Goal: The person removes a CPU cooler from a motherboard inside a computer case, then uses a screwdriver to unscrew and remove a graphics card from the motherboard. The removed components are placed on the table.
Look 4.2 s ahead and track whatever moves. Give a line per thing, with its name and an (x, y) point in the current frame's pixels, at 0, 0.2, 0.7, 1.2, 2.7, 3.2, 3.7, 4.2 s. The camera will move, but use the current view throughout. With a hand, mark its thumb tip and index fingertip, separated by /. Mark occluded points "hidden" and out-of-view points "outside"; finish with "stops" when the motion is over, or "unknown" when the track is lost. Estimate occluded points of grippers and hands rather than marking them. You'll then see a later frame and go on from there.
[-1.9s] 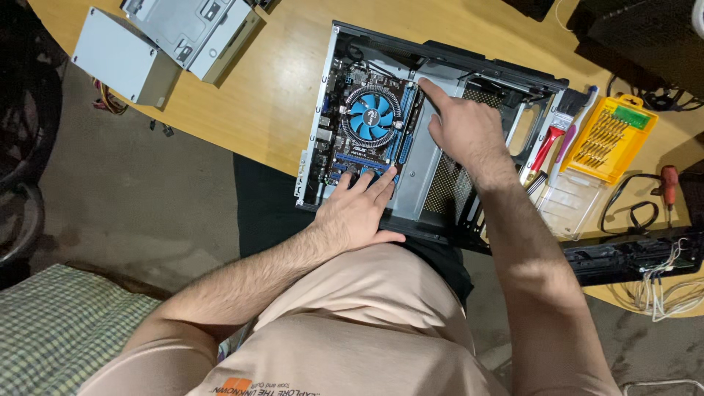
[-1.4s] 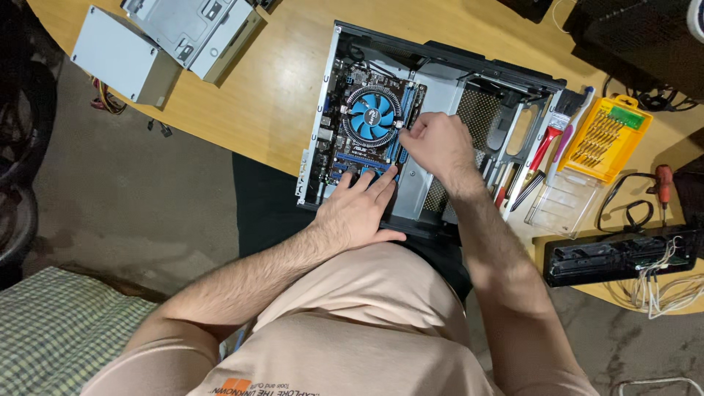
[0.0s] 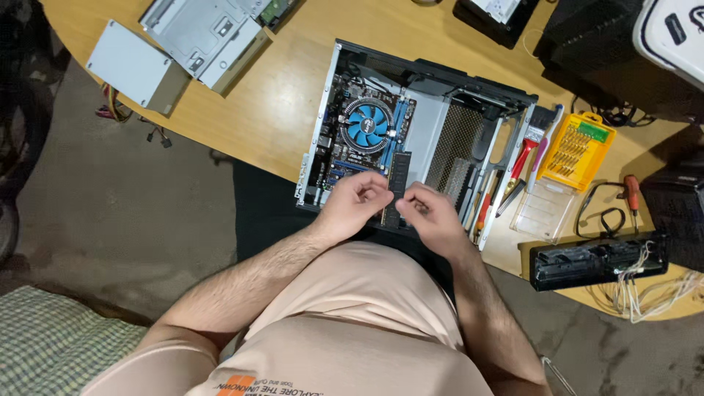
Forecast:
black RAM stick: (397, 187) (390, 182) (278, 127) (254, 102) (243, 97) stops
left hand: (389, 196)/(389, 189) (385, 195)/(383, 188) (279, 151)/(280, 150) (246, 114)/(246, 103) (322, 162)/(320, 127) stops
right hand: (398, 201)/(403, 208) (388, 211)/(388, 214) (366, 212)/(364, 208) (374, 197)/(386, 197) (368, 207)/(372, 205) (406, 201)/(408, 195) (395, 181)/(393, 173) (394, 176)/(391, 173)

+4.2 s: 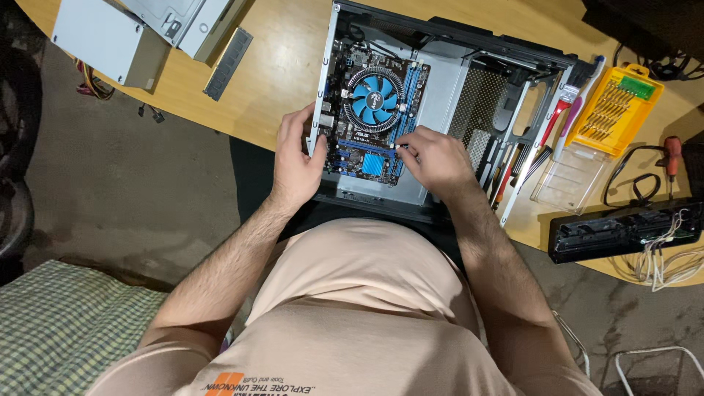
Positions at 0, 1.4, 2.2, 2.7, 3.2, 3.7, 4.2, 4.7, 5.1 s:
left hand: (321, 137)/(314, 103) (322, 137)/(314, 102) (321, 138)/(313, 103) (321, 137)/(315, 103) (330, 139)/(334, 115) (382, 123)/(387, 75) (386, 128)/(384, 68) stops
right hand: (401, 149)/(398, 145) (404, 100)/(406, 75) (405, 108)/(408, 95) (412, 110)/(402, 112) (408, 110)/(400, 112) (406, 112)/(397, 109) (405, 108)/(399, 110) stops

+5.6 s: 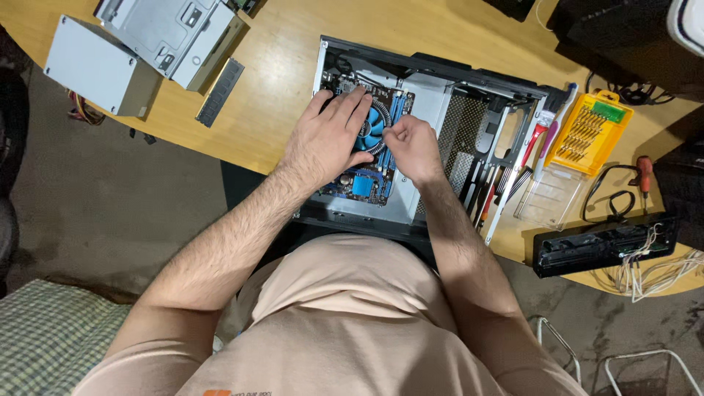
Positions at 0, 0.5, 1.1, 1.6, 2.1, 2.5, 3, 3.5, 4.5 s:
round CPU cooler with blue fan: (365, 126) (366, 127) (368, 128) (366, 126) (365, 126) (365, 127) (364, 126) (362, 129) (351, 131)
left hand: (372, 157)/(370, 96) (374, 158)/(368, 96) (375, 160)/(366, 95) (375, 159)/(366, 94) (376, 157)/(365, 94) (374, 158)/(365, 94) (373, 160)/(366, 95) (382, 153)/(362, 85) (316, 152)/(305, 129)
right hand: (388, 132)/(390, 138) (388, 133)/(388, 138) (394, 104)/(392, 90) (386, 91)/(384, 84) (382, 93)/(379, 89) (382, 93)/(380, 89) (382, 90)/(379, 88) (402, 93)/(398, 84) (350, 155)/(334, 100)

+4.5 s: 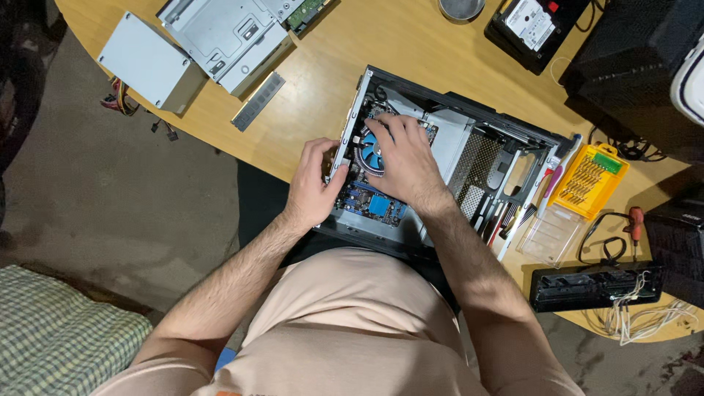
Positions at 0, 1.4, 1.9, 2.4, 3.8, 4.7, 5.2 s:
round CPU cooler with blue fan: (380, 151) (381, 149) (411, 152) (423, 199) (398, 233) (373, 241) (285, 168)
left hand: (345, 166)/(337, 143) (382, 168)/(358, 136) (375, 174)/(364, 134) (382, 167)/(417, 144) (393, 273)/(374, 209) (378, 281)/(334, 218) (310, 202)/(227, 151)
right hand: (373, 174)/(367, 121) (385, 170)/(372, 118) (409, 169)/(426, 117) (416, 224)/(419, 155) (444, 212)/(385, 194) (431, 221)/(360, 204) (439, 221)/(386, 202)

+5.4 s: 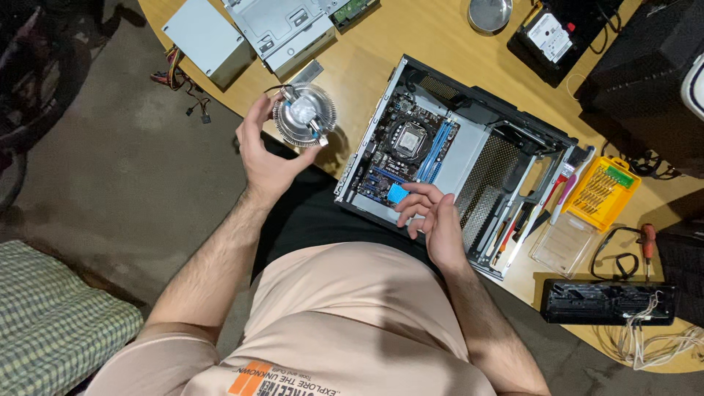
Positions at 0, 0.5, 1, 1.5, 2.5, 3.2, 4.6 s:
round CPU cooler with blue fan: (304, 114) (280, 71) (263, 11) (267, 21) stops
orange-red handled screwdriver: (508, 234) (508, 234) (508, 234) (508, 234) (508, 234) (508, 234) (499, 248)
left hand: (319, 146)/(262, 99) (297, 98)/(235, 62) (293, 33)/outside (289, 34)/(232, 8) (361, 168)/(354, 147) (369, 164)/(360, 134) (348, 181)/(339, 167)
right hand: (453, 192)/(404, 186) (432, 189)/(390, 192) (424, 183)/(384, 192) (412, 180)/(376, 190) (527, 250)/(531, 254) (515, 270)/(524, 266) (491, 257)/(503, 253)

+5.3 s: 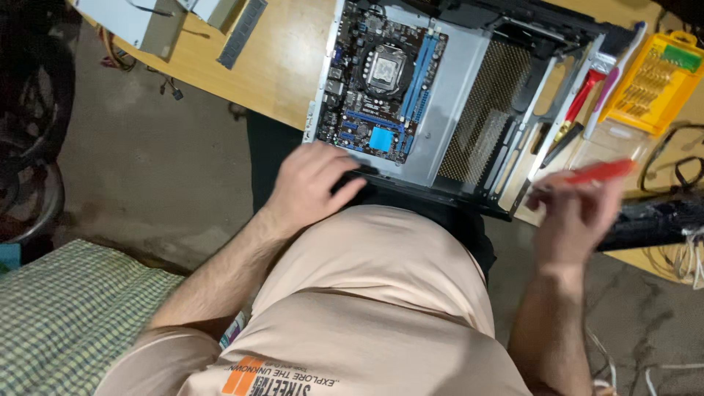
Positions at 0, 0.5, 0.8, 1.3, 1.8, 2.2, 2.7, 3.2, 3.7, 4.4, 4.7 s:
orange-red handled screwdriver: (588, 175) (512, 166) (500, 167) (497, 165) (500, 164) (501, 165) (498, 166) stops
left hand: (366, 181)/(356, 168) (389, 193)/(366, 147) (388, 193)/(365, 147) (388, 193)/(365, 144) (388, 194)/(366, 142) (372, 189)/(360, 155) (371, 186)/(360, 153) (367, 187)/(357, 153) (371, 183)/(359, 153) stops
right hand: (562, 185)/(562, 199) (487, 169)/(507, 163) (481, 170)/(498, 165) (481, 170)/(496, 165) (484, 172)/(501, 165) (483, 172)/(499, 166) (481, 173)/(498, 166) (481, 172)/(496, 164) (481, 171)/(496, 164) (477, 172)/(496, 167) (475, 172)/(495, 166)

